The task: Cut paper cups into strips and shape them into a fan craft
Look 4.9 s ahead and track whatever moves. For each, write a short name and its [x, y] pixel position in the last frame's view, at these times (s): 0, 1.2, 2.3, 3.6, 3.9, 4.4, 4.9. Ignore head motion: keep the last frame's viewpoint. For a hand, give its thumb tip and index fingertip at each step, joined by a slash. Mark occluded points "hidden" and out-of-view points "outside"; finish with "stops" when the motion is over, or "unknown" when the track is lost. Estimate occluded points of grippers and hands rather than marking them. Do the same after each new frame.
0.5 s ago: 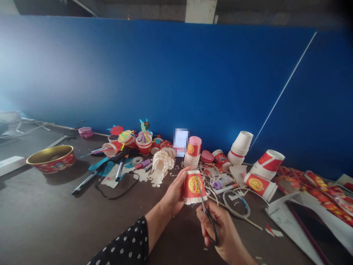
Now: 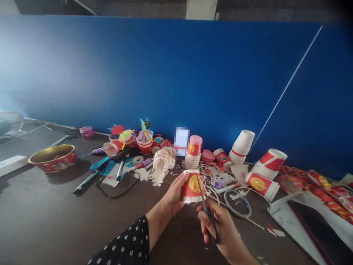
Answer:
red and white paper cup: [194, 187] [188, 180] [189, 180] [192, 183] [194, 185] stops
left hand: [189, 172]/[196, 174] [184, 167]/[190, 169] [184, 167]/[191, 168] [187, 171]/[187, 169] [190, 172]/[190, 172] stops
right hand: [198, 209]/[198, 213] [197, 217]/[197, 217] [195, 215]/[198, 218] [195, 215]/[198, 217] [196, 213]/[199, 215] stops

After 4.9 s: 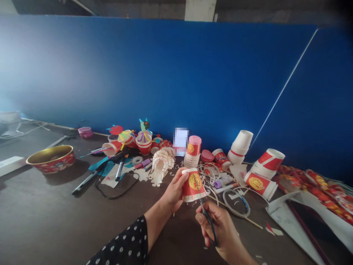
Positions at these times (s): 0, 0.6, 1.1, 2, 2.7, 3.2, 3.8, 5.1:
red and white paper cup: [193, 185] [195, 188] [194, 188] [188, 179] [190, 181] stops
left hand: [189, 173]/[190, 172] [192, 175]/[192, 174] [191, 174]/[192, 174] [184, 168]/[185, 166] [186, 169]/[187, 167] stops
right hand: [196, 212]/[197, 217] [197, 211]/[198, 215] [197, 212]/[197, 217] [195, 218]/[197, 219] [192, 220]/[197, 218] stops

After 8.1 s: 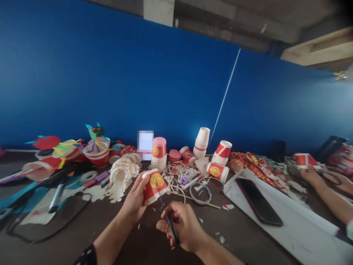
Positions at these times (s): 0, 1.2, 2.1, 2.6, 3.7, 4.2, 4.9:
red and white paper cup: [154, 186] [159, 188] [161, 191] [161, 190] [160, 191] [155, 182] [152, 187]
black-handled scissors: [168, 219] [169, 215] [171, 212] [171, 212] [171, 211] [177, 205] [184, 196]
left hand: [151, 175]/[151, 173] [153, 176]/[154, 174] [157, 178]/[159, 178] [158, 177]/[158, 178] [158, 179]/[157, 177] [146, 172]/[152, 170] [147, 173]/[153, 175]
right hand: [154, 226]/[162, 220] [157, 222]/[164, 219] [159, 219]/[166, 216] [160, 217]/[166, 218] [160, 218]/[166, 215] [166, 211]/[172, 205] [180, 202]/[185, 194]

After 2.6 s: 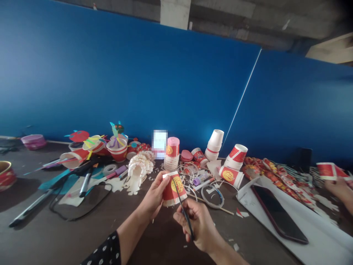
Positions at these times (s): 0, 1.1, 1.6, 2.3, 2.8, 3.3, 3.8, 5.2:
red and white paper cup: [174, 188] [173, 189] [167, 180] [165, 184] [163, 186] [164, 186] [169, 187] [192, 208]
black-handled scissors: [184, 211] [183, 210] [189, 205] [195, 197] [191, 203] [187, 205] [190, 204] hidden
left hand: [171, 176]/[171, 176] [172, 177]/[170, 175] [160, 170]/[165, 168] [160, 171]/[166, 173] [159, 169]/[165, 173] [159, 169]/[166, 174] [166, 173]/[170, 173] [182, 194]/[190, 182]
right hand: [173, 214]/[178, 216] [173, 215]/[178, 213] [179, 209]/[184, 205] [191, 203]/[196, 195] [192, 215]/[193, 202] [195, 217]/[190, 199] [198, 216]/[189, 194] [200, 196]/[198, 175]

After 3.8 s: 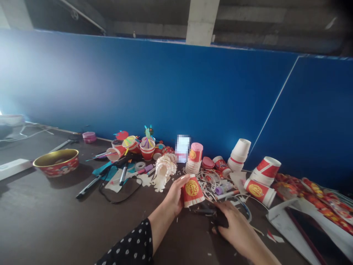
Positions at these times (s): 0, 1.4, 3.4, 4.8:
red and white paper cup: [192, 191] [218, 214] [204, 202] [203, 199]
black-handled scissors: [212, 213] hidden [213, 222] hidden
left hand: [190, 176]/[193, 177] [209, 198]/[215, 189] [194, 183]/[200, 186] [195, 186]/[201, 188]
right hand: [221, 226]/[211, 202] [228, 203]/[223, 183] [218, 198]/[215, 207] [219, 198]/[214, 199]

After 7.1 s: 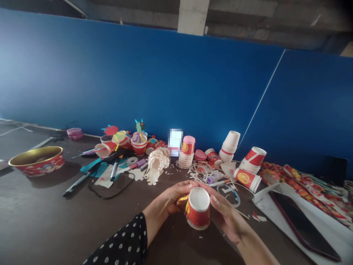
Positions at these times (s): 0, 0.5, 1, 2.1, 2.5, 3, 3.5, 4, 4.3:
red and white paper cup: [198, 208] [201, 210] [209, 195] [205, 196] [204, 196] [204, 200] [202, 203] stops
left hand: [196, 185]/[199, 187] [198, 189]/[203, 193] [188, 173]/[190, 185] [200, 178]/[197, 196] [201, 181]/[201, 191] [203, 188]/[203, 193] [202, 190]/[203, 191] stops
right hand: [211, 194]/[201, 182] [210, 193]/[201, 186] [222, 184]/[217, 174] [219, 184]/[215, 174] [216, 186]/[213, 177] [212, 192]/[210, 177] [209, 191]/[209, 176] stops

